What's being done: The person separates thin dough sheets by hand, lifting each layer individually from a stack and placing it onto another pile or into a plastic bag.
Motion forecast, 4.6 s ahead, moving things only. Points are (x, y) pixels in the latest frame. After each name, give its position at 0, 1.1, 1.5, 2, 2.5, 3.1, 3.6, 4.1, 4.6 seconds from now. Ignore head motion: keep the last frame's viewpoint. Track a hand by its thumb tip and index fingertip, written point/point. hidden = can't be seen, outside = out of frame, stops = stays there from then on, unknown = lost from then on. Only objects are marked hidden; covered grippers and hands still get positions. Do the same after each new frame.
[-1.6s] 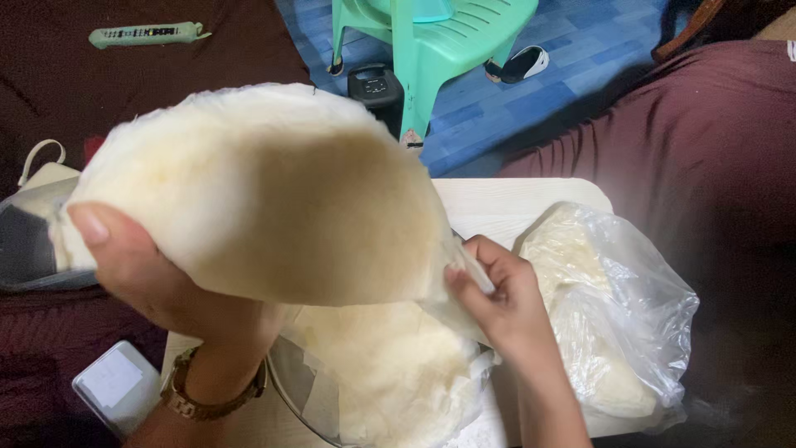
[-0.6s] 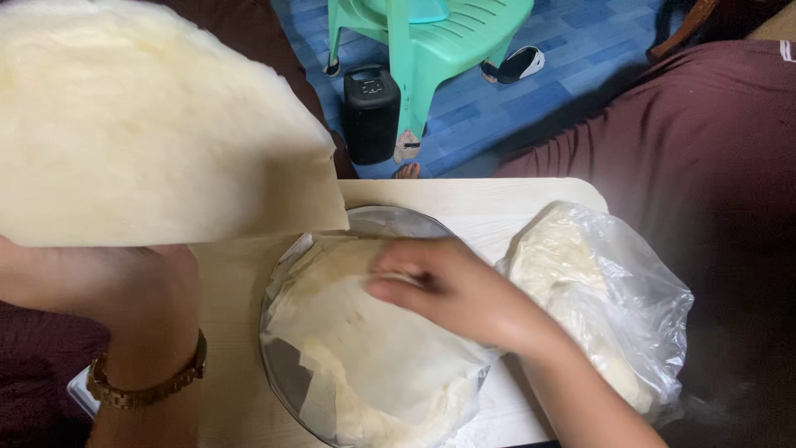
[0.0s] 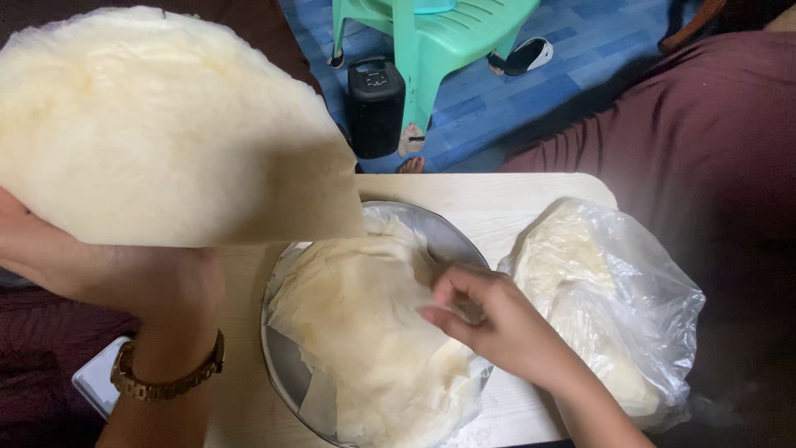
half-round stack of dough sheets: (168, 134) (280, 289) (367, 353) (340, 318) (328, 305) (233, 221) (326, 210) (439, 236) (455, 308)
thin translucent dough sheet: (404, 311) (433, 309) (464, 288) (444, 273) (427, 289) (380, 297) hidden hidden hidden
round metal plate: (377, 324) (377, 324) (377, 324) (377, 324) (377, 324) (377, 324) (387, 324) (393, 290) (393, 290)
loose pile of dough sheets: (377, 336) (377, 336) (377, 336) (377, 336) (377, 336) (377, 336) (396, 334) (391, 298) (391, 298)
left hand: outside/(37, 43) (331, 186)/(379, 179) (383, 265)/(412, 278) (325, 241)/(361, 253) (301, 198)/(332, 213) (177, 118)/(215, 139) (272, 132)/(321, 148) (458, 224)/(453, 222) (465, 275)/(462, 258)
right hand: (424, 314)/(444, 307) (421, 321)/(444, 305) (429, 309)/(451, 307) (479, 297)/(510, 282) (455, 316)/(462, 294) (378, 305)/(368, 274) (445, 228)/(445, 215) (484, 207)/(474, 184) (526, 223)/(512, 219)

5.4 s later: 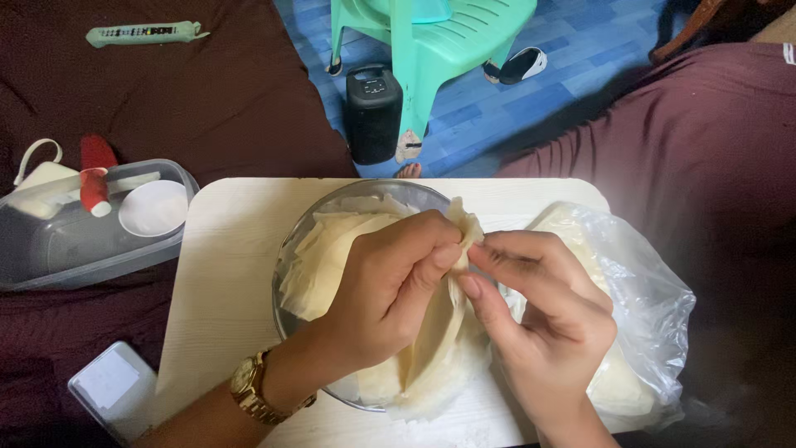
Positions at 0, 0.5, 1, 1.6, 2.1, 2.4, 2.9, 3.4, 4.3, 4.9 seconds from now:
half-round stack of dough sheets: (442, 311) (448, 318) (451, 323) (447, 320) (442, 334) (438, 311) (434, 316) (434, 316) (352, 202) (316, 166)
thin translucent dough sheet: hidden hidden hidden hidden hidden (463, 260) (458, 256) (467, 262) (482, 230) (451, 241)
left hand: (453, 250)/(450, 257) (462, 261)/(458, 261) (467, 272)/(461, 276) (458, 272)/(454, 267) (463, 274)/(440, 273) (436, 253)/(424, 259) (438, 256)/(421, 263) (440, 258)/(428, 262) (237, 184)/(275, 187) (206, 152)/(262, 120)
right hand: (466, 280)/(479, 252) (476, 278)/(482, 262) (482, 277)/(490, 264) (480, 280)/(487, 260) (475, 270)/(486, 262) (483, 265)/(487, 254) (477, 274)/(483, 252) (486, 271)/(481, 267) (559, 229)/(542, 257) (509, 252)/(550, 199)

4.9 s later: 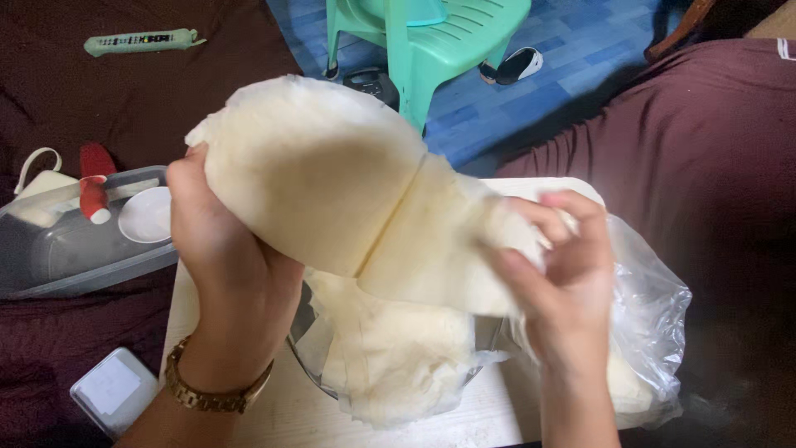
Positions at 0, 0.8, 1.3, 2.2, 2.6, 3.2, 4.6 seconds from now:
half-round stack of dough sheets: (311, 172) (150, 77) (607, 261) (549, 307) (622, 316) stops
thin translucent dough sheet: (448, 243) (432, 266) (472, 285) (496, 270) (471, 231) (449, 225) (435, 269)
left hand: (204, 160)/(258, 127) (28, 63)/(123, 27) (487, 276)/(488, 237) (470, 276)/(463, 275) (459, 231)/(462, 221) (456, 186)/(468, 171) (467, 215)/(472, 198)
right hand: (505, 252)/(545, 199) (456, 274)/(496, 208) (637, 256)/(644, 229) (547, 261)/(552, 226) (486, 205)/(481, 196) (482, 201)/(487, 178) (491, 223)/(492, 202)

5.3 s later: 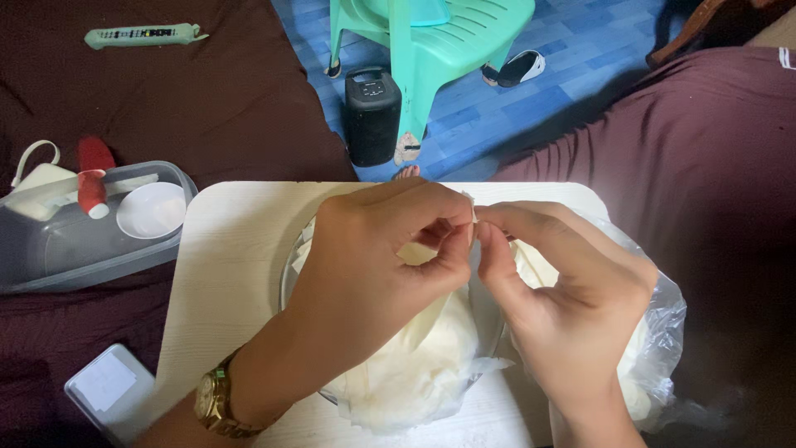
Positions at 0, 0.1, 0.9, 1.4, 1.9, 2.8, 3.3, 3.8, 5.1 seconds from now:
thin translucent dough sheet: (430, 311) (428, 314) (457, 280) (452, 273) (456, 261) (468, 254) (467, 280) (473, 255) (611, 192)
thin translucent dough sheet: hidden hidden hidden hidden hidden (436, 305) (432, 314) hidden (331, 119)
left hand: (467, 237)/(459, 220) (467, 238)/(459, 220) (460, 239)/(457, 226) (460, 239)/(434, 224) (463, 215)/(445, 223) (443, 245)/(422, 244) (497, 267)/(454, 243) (468, 238)/(430, 251) (187, 50)/(226, 53)
right hand: (482, 229)/(491, 215) (491, 241)/(494, 222) (488, 233)/(491, 211) (498, 215)/(509, 207) (495, 215)/(503, 203) (489, 214)/(499, 200) (488, 225)/(496, 236) (476, 229)/(493, 192) (766, 223)/(781, 218)

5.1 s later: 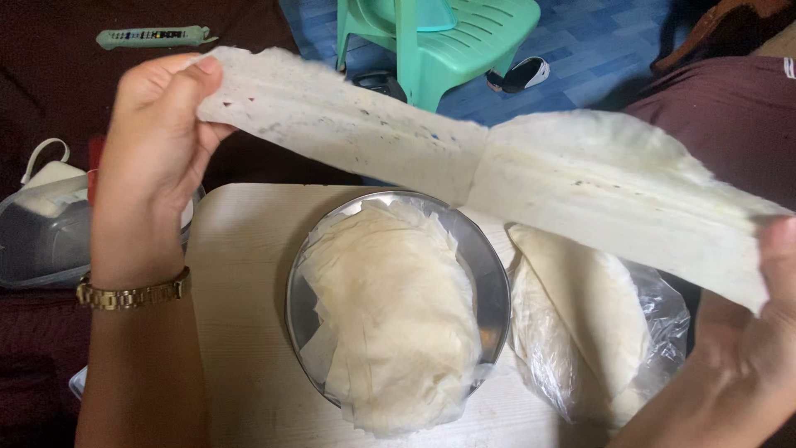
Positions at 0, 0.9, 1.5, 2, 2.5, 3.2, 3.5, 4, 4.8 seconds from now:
half-round stack of dough sheets: (591, 299) (591, 299) (591, 299) (591, 299) (591, 299) (591, 299) (591, 299) (590, 304) (544, 269)
thin translucent dough sheet: (616, 199) (413, 263) (411, 276) hidden hidden hidden hidden hidden hidden
thin translucent dough sheet: (342, 124) (190, 89) (351, 154) (418, 268) (414, 285) hidden hidden hidden hidden
loose pile of dough sheets: (393, 314) (393, 314) (393, 314) (393, 314) (401, 316) (401, 308) (414, 307) (416, 311) (409, 319)
left hand: (208, 58)/(244, 61) (114, 30)/(150, 19) (289, 85)/(338, 98) (377, 193)/(362, 211) (345, 230)/(330, 217) (405, 336)/(431, 294) (408, 347)/(421, 292) (405, 360)/(450, 288) (499, 266)/(491, 264)
right hand: (771, 233)/(786, 228) (485, 284)/(485, 239) (465, 297)/(490, 231) (445, 292)/(454, 262) (479, 272)/(495, 241) (473, 277)/(484, 251) (475, 297)/(481, 265) (564, 288)/(586, 234) (566, 239)/(570, 217)

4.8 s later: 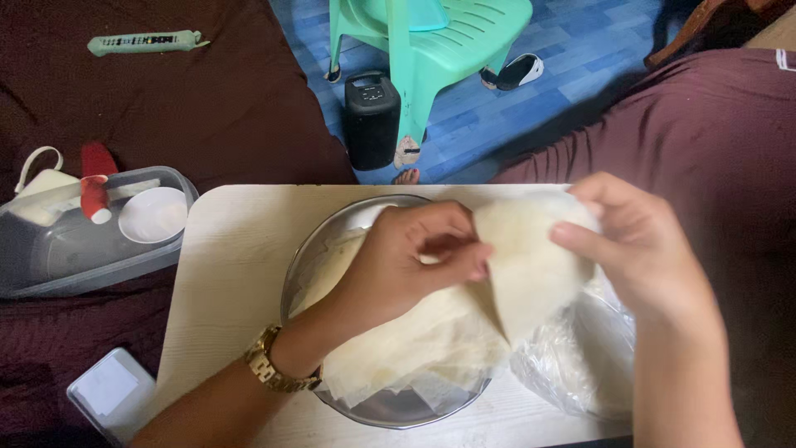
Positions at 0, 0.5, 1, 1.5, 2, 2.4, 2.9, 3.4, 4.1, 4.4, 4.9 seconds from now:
half-round stack of dough sheets: (529, 259) (485, 277) (464, 281) (459, 287) (465, 286) (464, 289) (469, 288) (452, 292) (374, 236) (369, 210) (357, 173)
thin translucent dough sheet: hidden hidden hidden hidden hidden hidden (489, 242) (456, 253) (459, 245) (460, 257) (466, 248)
left hand: (487, 259)/(479, 257) (460, 243)/(461, 248) (464, 254)/(451, 256) (466, 267)/(452, 266) (467, 275)/(455, 271) (463, 271)/(448, 268) (458, 268)/(442, 268) (438, 254)/(425, 241) (353, 200)/(355, 236) (297, 165)/(317, 195) (247, 141)/(284, 137)
right hand: (553, 229)/(557, 207) (480, 266)/(490, 231) (489, 258)/(487, 237) (487, 257)/(499, 246) (484, 262)/(501, 253) (483, 267)/(491, 242) (497, 245)/(516, 231) (472, 239)/(480, 234) (501, 243)/(524, 200) (496, 261)/(490, 218) (478, 225)/(466, 211)

